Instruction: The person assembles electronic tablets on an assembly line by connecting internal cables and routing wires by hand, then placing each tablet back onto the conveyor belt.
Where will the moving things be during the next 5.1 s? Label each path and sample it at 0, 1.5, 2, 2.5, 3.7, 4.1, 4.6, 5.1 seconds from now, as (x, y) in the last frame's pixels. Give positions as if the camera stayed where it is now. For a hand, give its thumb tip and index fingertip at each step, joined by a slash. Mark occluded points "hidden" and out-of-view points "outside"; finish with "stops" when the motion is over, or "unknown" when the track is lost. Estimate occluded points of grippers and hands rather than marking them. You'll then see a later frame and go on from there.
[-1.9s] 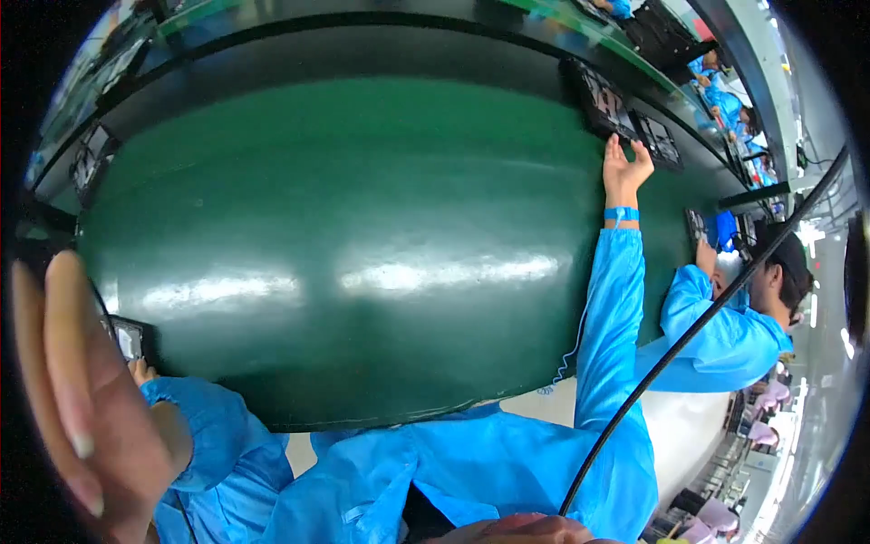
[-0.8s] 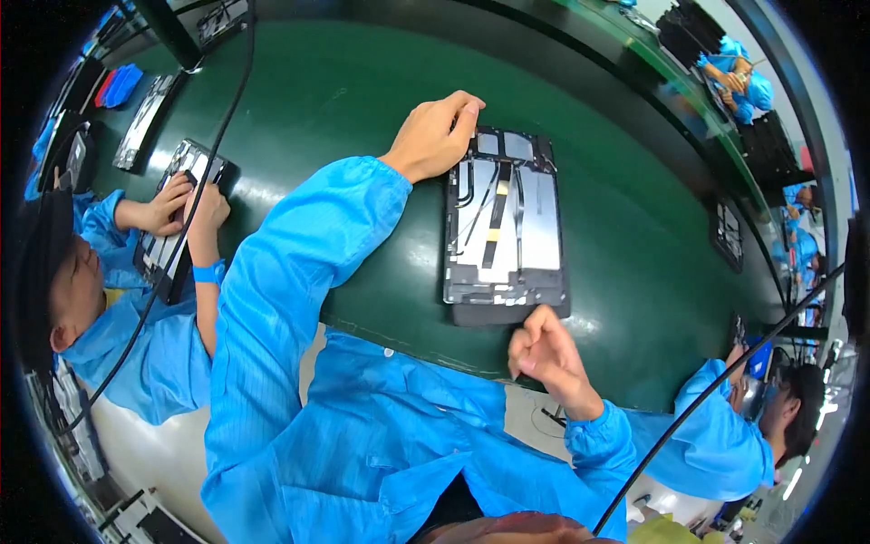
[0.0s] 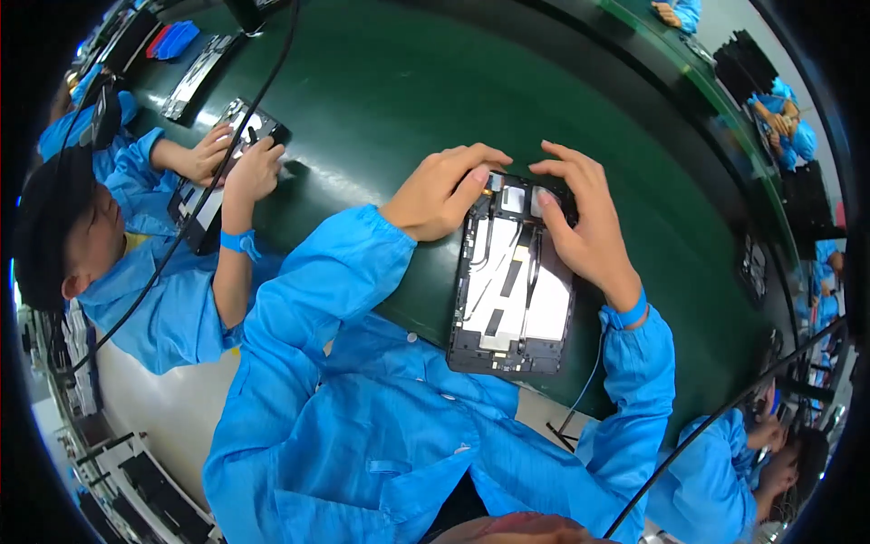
left hand: (481, 178)/(502, 163) (451, 226)/(509, 176) (453, 240)/(506, 174) (459, 237)/(511, 178) (459, 230)/(506, 169) (460, 231)/(507, 171) (461, 229)/(508, 168) (449, 233)/(473, 220)
right hand: (547, 202)/(543, 182) (515, 213)/(522, 200) (516, 206)/(523, 197) (516, 206)/(523, 200) (529, 235)/(536, 225) (528, 227)/(534, 219) (529, 247)/(534, 237) (526, 251)/(531, 245)

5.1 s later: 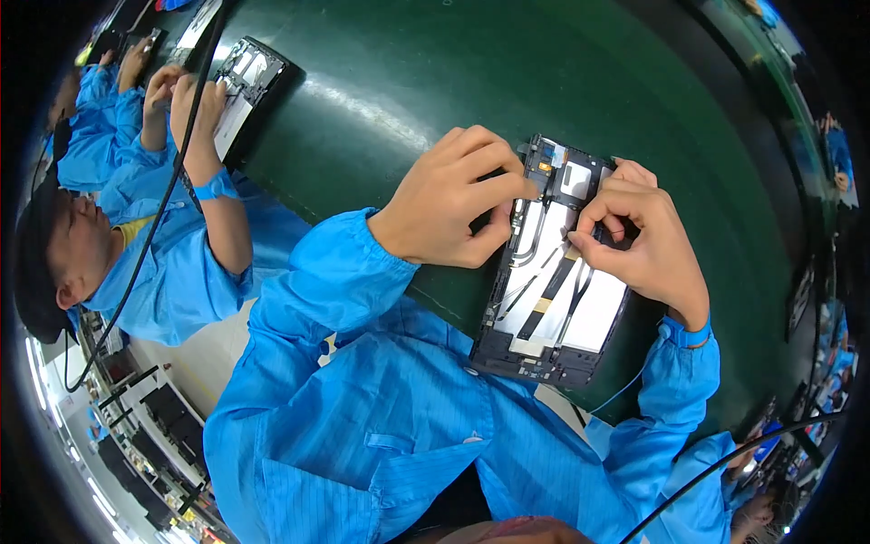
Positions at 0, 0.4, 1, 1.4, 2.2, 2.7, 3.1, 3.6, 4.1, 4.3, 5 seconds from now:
left hand: (493, 204)/(525, 195) (494, 211)/(523, 201) (513, 216)/(528, 200) (526, 222)/(550, 210) (536, 284)/(575, 282) (570, 290)/(605, 270) (573, 294)/(610, 270) (577, 320)/(614, 270) (591, 290)/(611, 256) (589, 280)/(617, 251) (574, 263)/(616, 253)
right hand: (582, 242)/(589, 235) (579, 245)/(587, 238) (625, 226)/(637, 222) (626, 232)/(638, 229) (637, 235)/(647, 240) (633, 241)/(644, 245) (633, 243)/(644, 247) (634, 226)/(644, 227) (620, 196)/(625, 186) (615, 193)/(618, 185) (601, 197)/(606, 184)

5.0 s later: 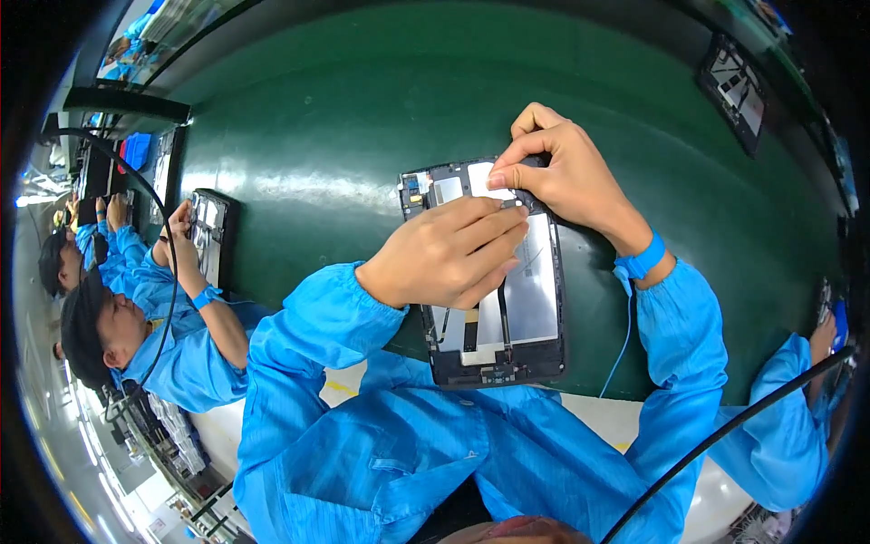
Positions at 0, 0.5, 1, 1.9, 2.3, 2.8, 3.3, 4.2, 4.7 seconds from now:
open black tablet with exposed cables: (487, 272) (485, 268) (483, 269) (480, 266) (481, 265) (482, 268) (463, 266) (483, 263) (485, 267)
left hand: (496, 255)/(526, 226) (489, 263)/(520, 225) (489, 266)/(515, 228) (490, 258)/(510, 225) (511, 278)/(512, 235) (437, 297)/(453, 242) (423, 361)/(427, 312) (446, 346)/(432, 320) (442, 323)/(429, 295)
right hand: (493, 184)/(496, 170) (488, 180)/(490, 169) (483, 188)/(485, 180) (534, 207)/(473, 146) (541, 209)/(480, 151) (539, 205)/(486, 165) (496, 271)/(478, 249) (470, 281)/(450, 272) (476, 265)/(447, 255)

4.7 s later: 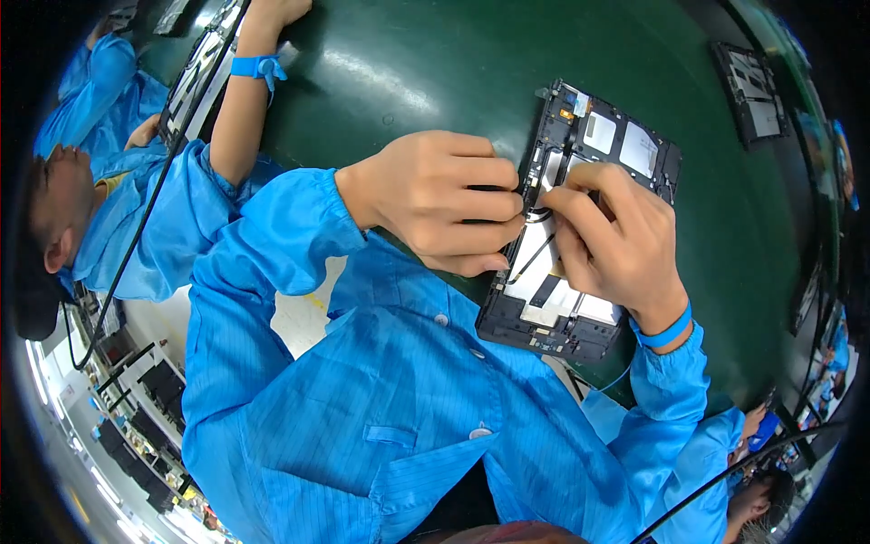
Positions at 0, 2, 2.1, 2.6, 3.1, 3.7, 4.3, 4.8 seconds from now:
open black tablet with exposed cables: (582, 224) (579, 228) (579, 228) (580, 232) (578, 227) (567, 213) (570, 217) (531, 222)
left hand: (502, 259)/(502, 223) (489, 228)/(512, 207) (489, 228)/(513, 208) (491, 242)/(507, 204) (500, 193)/(514, 167) (514, 183)/(531, 151) (516, 172)/(545, 140) (515, 348)/(582, 269)
right hand: (565, 216)/(553, 192) (550, 175)/(554, 166) (550, 175)/(554, 166) (549, 173)/(555, 165) (543, 153)/(552, 126) (557, 137)/(567, 117) (581, 123)/(604, 85) (730, 127)/(739, 107)

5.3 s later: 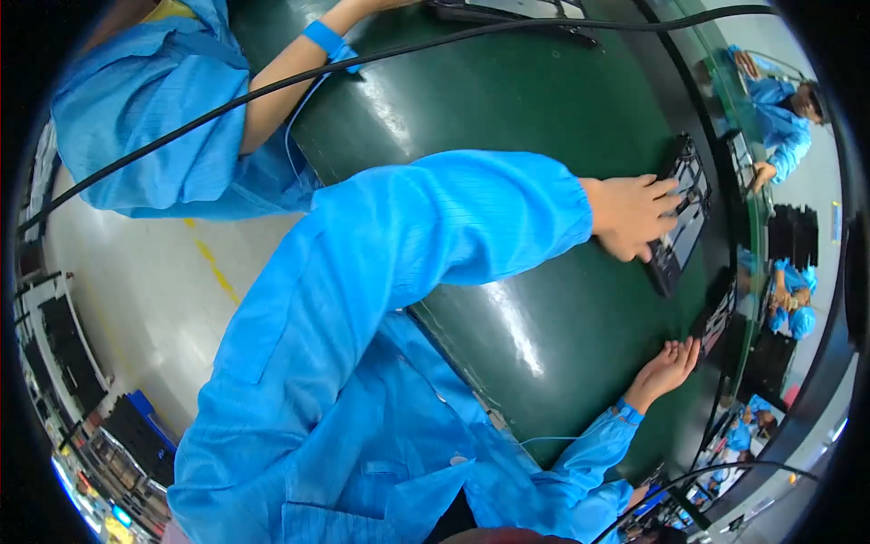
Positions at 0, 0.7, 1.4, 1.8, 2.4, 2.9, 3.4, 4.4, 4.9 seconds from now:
open black tablet with exposed cables: (678, 215) (685, 146) (669, 113) stops
open black tablet with exposed cables: (716, 317) (716, 317) (716, 281) (728, 282) (664, 268) (576, 293) (559, 306) (569, 291) (555, 292)
left hand: (641, 257)/(676, 221) (650, 246)/(669, 227) (651, 248)/(663, 237) (652, 243)/(663, 235) (670, 211)/(677, 205) (647, 234)/(615, 224) (554, 237)/(594, 221) (542, 261)/(595, 222) (554, 262)/(599, 227)
right hand: (683, 349)/(696, 340) (711, 361)/(708, 354) (719, 331)/(718, 318) (704, 310)/(703, 313) (543, 331)/(550, 342) (536, 393)/(550, 391) (630, 255)/(627, 230) (633, 270)/(628, 257) (615, 295)/(619, 295)

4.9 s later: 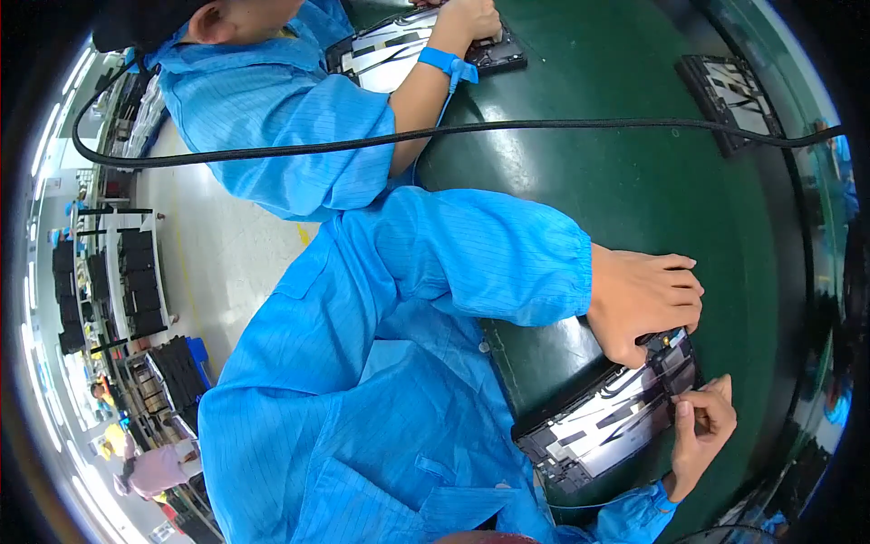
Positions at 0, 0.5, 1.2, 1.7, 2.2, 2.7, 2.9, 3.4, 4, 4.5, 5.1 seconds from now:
open black tablet with exposed cables: (612, 411) (618, 382) (623, 379) (625, 374) (628, 378) (623, 380) stops
left hand: (631, 352)/(681, 324) (619, 323)/(679, 309) (619, 318)/(678, 303) (621, 328)/(692, 314) (635, 336)/(691, 302) (634, 333)/(686, 298) (638, 329)/(687, 297) (640, 329)/(686, 299) (603, 310)/(630, 322) (601, 392)/(629, 329) (596, 371)/(628, 328)
right hand: (677, 397)/(682, 397) (681, 374)/(681, 382) (682, 357)/(677, 361) (676, 354)/(672, 356) (673, 352)/(672, 359) (665, 352)/(667, 357) (666, 352)/(667, 356) (660, 358)/(665, 363) (648, 368)/(653, 383) (654, 370)/(659, 385) (662, 384)/(667, 394)

